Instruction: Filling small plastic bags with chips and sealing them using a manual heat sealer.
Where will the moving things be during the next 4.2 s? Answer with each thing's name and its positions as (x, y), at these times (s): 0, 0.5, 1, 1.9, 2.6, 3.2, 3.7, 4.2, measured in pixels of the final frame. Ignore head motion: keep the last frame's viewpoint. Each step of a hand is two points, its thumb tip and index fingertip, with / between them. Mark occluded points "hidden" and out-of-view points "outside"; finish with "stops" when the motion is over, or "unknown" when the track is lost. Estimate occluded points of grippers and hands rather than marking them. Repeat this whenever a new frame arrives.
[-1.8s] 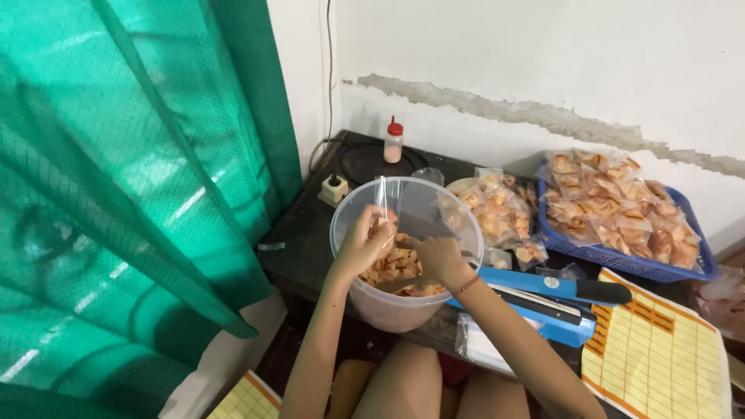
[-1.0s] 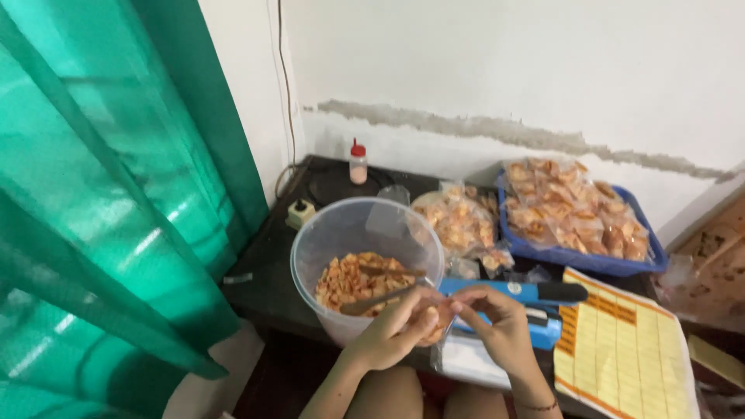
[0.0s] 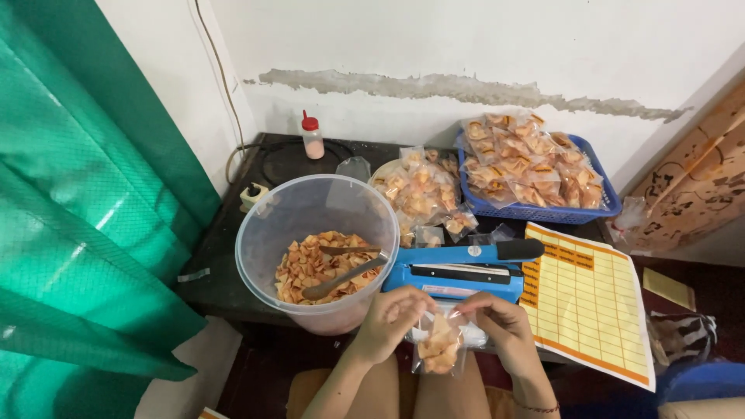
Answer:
small plastic bag of chips: (439, 343) (444, 333) (442, 330) (440, 325) (452, 323) (458, 340) (462, 311) (466, 298)
left hand: (426, 305)/(437, 310) (445, 318)/(445, 306) (444, 316)/(447, 314) (432, 301)/(444, 310) (456, 312)/(450, 329) (473, 349)/(459, 356) (477, 308)/(470, 317) (479, 283)/(473, 298)
right hand: (474, 311)/(460, 311) (456, 318)/(452, 314) (451, 320)/(448, 319) (459, 315)/(454, 311) (464, 299)/(460, 296) (450, 304)/(469, 316) (472, 237)/(484, 247) (462, 243)/(481, 265)

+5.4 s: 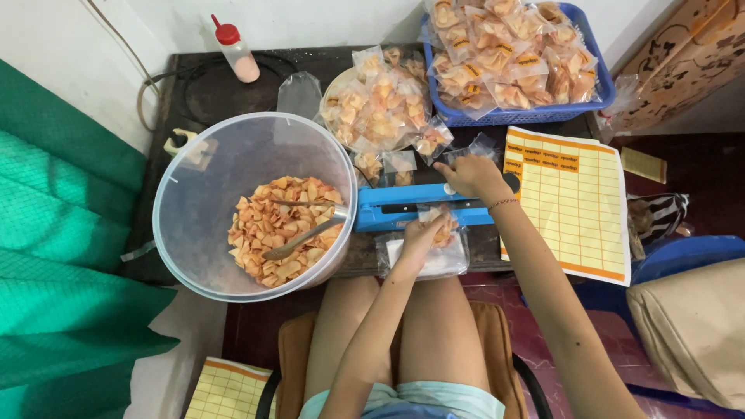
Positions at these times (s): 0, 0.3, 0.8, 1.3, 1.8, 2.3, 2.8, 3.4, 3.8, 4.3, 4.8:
left hand: (453, 211)/(448, 219) (448, 212)/(445, 225) (417, 183)/(443, 216) (424, 156)/(439, 191) (424, 175)/(427, 204) (420, 186)/(428, 212) (424, 178)/(414, 204) (414, 191)/(413, 198) (420, 180)/(410, 205) (425, 170)/(421, 199) (440, 196)/(435, 229)

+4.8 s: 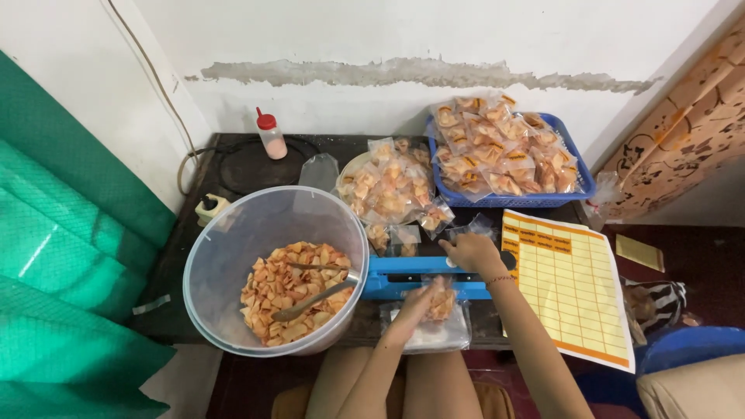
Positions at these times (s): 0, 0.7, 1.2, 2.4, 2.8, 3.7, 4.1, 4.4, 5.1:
small plastic bag of chips: (439, 300) (445, 293) (432, 314) (417, 339) (421, 338) (423, 331) (407, 332) (402, 336) (409, 317)
left hand: (442, 271)/(438, 302) (448, 270)/(450, 284) (444, 295)/(444, 312) (417, 320)/(418, 310) (421, 309)/(422, 302) (410, 329)/(412, 311) (422, 333)/(413, 303) (395, 330)/(406, 313) (402, 325)/(404, 309)
right hand: (442, 244)/(455, 259) (447, 231)/(453, 233) (446, 248)/(443, 244) (425, 323)/(423, 315) (422, 317)/(421, 312) (439, 310)/(434, 310) (419, 321)/(408, 315) (421, 321)/(418, 297) (430, 304)/(426, 293)

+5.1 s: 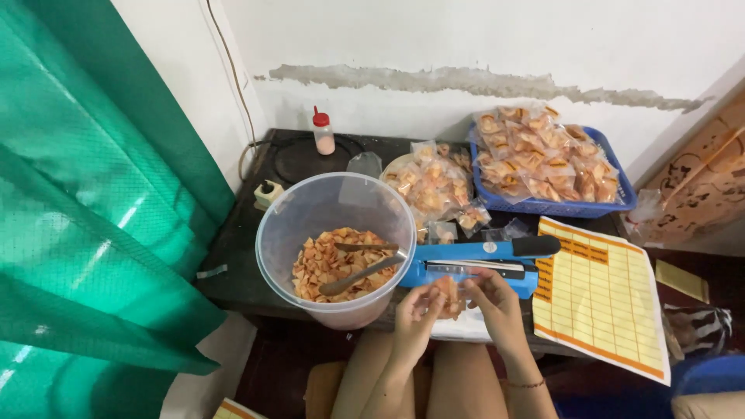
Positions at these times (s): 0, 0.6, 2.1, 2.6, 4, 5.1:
small plastic bag of chips: (448, 292) (457, 242) hidden hidden hidden hidden
small clear plastic bag: hidden hidden hidden hidden (454, 315) (438, 311)
left hand: (443, 296)/(444, 285) (436, 269)/(428, 247) (416, 313)/(419, 304) (437, 316)/(423, 304) (424, 308)/(427, 302) (419, 337)/(416, 332)
right hand: (469, 282)/(465, 274) (470, 256)/(467, 254) (477, 337)/(481, 314) (477, 336)/(478, 320) (476, 335)/(478, 324) (466, 309)/(467, 292)

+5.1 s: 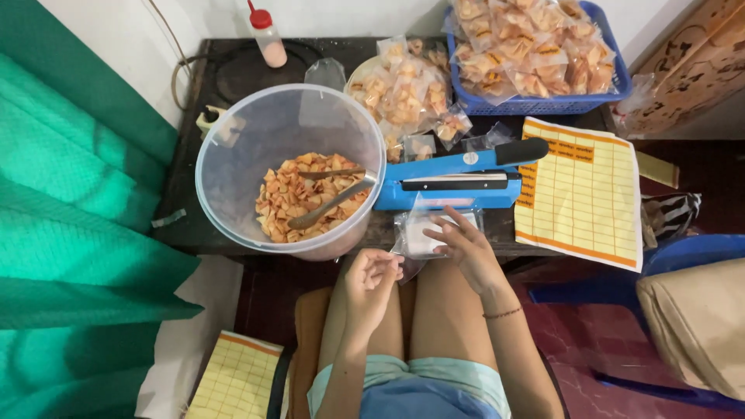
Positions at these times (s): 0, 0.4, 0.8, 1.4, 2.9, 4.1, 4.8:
metal tongs: (334, 194) (334, 194) (334, 194) (334, 194) (356, 179) (343, 198) (331, 159)
small clear plastic bag: (414, 233) (428, 267) (410, 272) (227, 207) (257, 156) stops
left hand: (396, 262)/(393, 258) (417, 305)/(410, 278) (407, 280)/(410, 281) (209, 212)/(221, 203) (261, 160)/(265, 156) stops
right hand: (444, 228)/(445, 209) (442, 252)/(447, 220) (426, 264)/(424, 241) (372, 239)/(364, 229) (365, 171)/(363, 166) (352, 195)/(348, 189) (344, 154)/(347, 161)

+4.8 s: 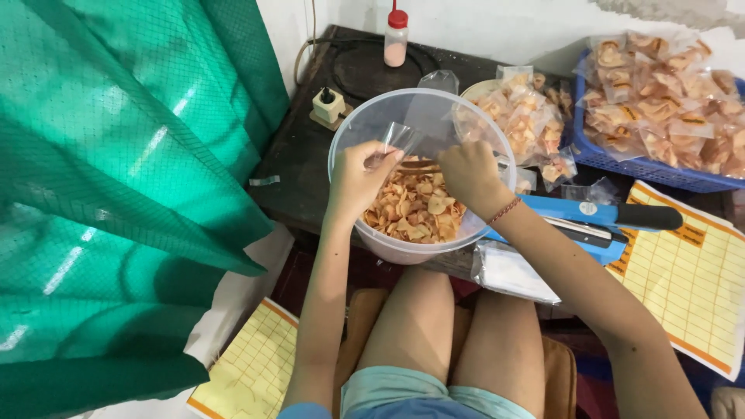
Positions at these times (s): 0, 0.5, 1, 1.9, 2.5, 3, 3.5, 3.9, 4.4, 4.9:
metal tongs: (436, 168) (441, 165) (475, 137) (493, 142) (498, 150) (507, 142) (507, 138) (497, 134) (456, 144) (458, 144)
small clear plastic bag: (395, 147) (396, 145) (382, 139) (391, 154) (399, 163) (399, 164) (398, 161) (399, 164) (390, 170) (393, 172)
left hand: (401, 155)/(400, 151) (400, 154)/(398, 154) (394, 145)/(388, 145) (402, 155)/(398, 149) (415, 166)/(405, 153) (418, 171)/(407, 154) (422, 172)/(408, 153) (422, 172)/(404, 162) (417, 172)/(407, 155) (424, 179)/(412, 152)
right hand: (452, 167)/(452, 174) (456, 166)/(457, 177) (503, 165)/(502, 140) (514, 181)/(506, 147) (522, 186)/(512, 152) (541, 177)/(529, 143) (538, 164)/(526, 133) (540, 145)/(512, 140) (496, 158)/(480, 133) (507, 156)/(481, 134)

